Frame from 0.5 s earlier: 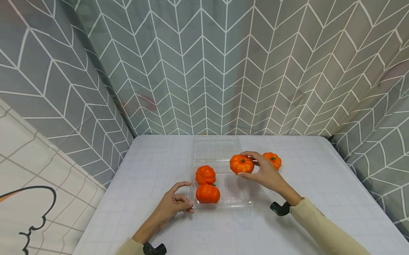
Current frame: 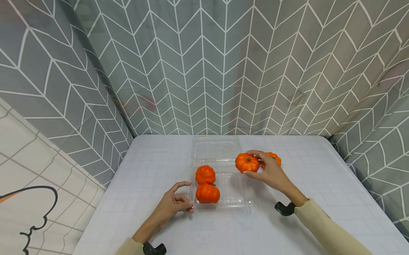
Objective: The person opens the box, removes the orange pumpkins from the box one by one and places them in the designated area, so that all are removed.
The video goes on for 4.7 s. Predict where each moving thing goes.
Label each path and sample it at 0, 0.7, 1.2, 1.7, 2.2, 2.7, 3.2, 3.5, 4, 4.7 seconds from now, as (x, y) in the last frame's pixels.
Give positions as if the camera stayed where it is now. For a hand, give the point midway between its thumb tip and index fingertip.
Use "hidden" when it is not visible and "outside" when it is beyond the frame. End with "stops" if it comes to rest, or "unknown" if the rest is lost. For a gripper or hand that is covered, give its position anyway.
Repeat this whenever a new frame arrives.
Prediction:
small orange pumpkin: (247, 164) (256, 163) (263, 162) (270, 160) (277, 160) (284, 159) (289, 158) (292, 158) (295, 158) (296, 160)
right hand: (245, 165) (255, 164) (261, 162) (268, 161) (276, 160) (284, 159) (290, 158) (292, 158) (295, 158) (295, 160)

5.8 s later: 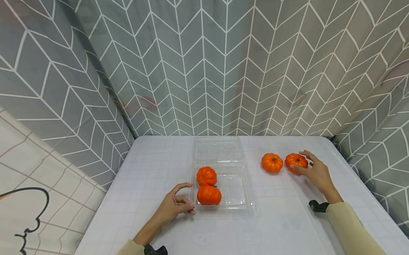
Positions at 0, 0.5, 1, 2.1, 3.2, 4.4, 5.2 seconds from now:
right hand: (297, 159) (292, 155) (273, 158) (242, 167) (215, 187) (205, 195) (211, 191)

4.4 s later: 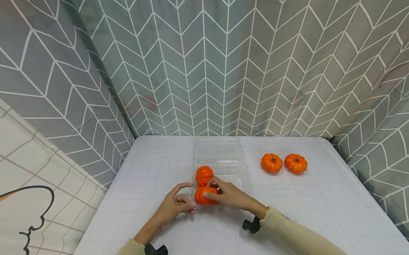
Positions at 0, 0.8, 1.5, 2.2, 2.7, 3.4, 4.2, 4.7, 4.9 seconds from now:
small orange pumpkin: (206, 196) (214, 190) (224, 180) (238, 176) (250, 176) (264, 177) (275, 182) (280, 183) (280, 184)
right hand: (205, 194) (212, 190) (221, 181) (237, 177) (249, 176) (263, 178) (275, 183) (279, 183) (279, 184)

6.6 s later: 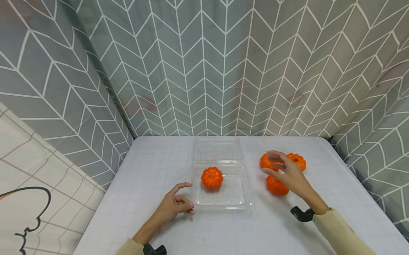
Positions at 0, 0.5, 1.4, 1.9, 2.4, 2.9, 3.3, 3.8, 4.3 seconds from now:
small orange pumpkin: (212, 178) (212, 178) (212, 178) (212, 178) (211, 180) (207, 188) (206, 194) (206, 196) (207, 189)
right hand: (266, 163) (248, 160) (223, 164) (214, 173) (212, 177) (210, 185) (205, 188) stops

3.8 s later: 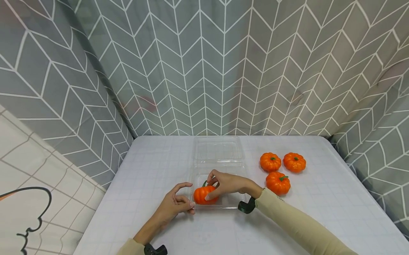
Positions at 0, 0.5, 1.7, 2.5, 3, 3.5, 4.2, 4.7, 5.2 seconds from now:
small orange pumpkin: (206, 196) (207, 189) (216, 175) (229, 172) (239, 170) (250, 168) (265, 167) (279, 168) (291, 169)
right hand: (206, 192) (205, 190) (215, 177) (229, 174) (240, 171) (251, 169) (267, 168) (280, 169) (293, 170)

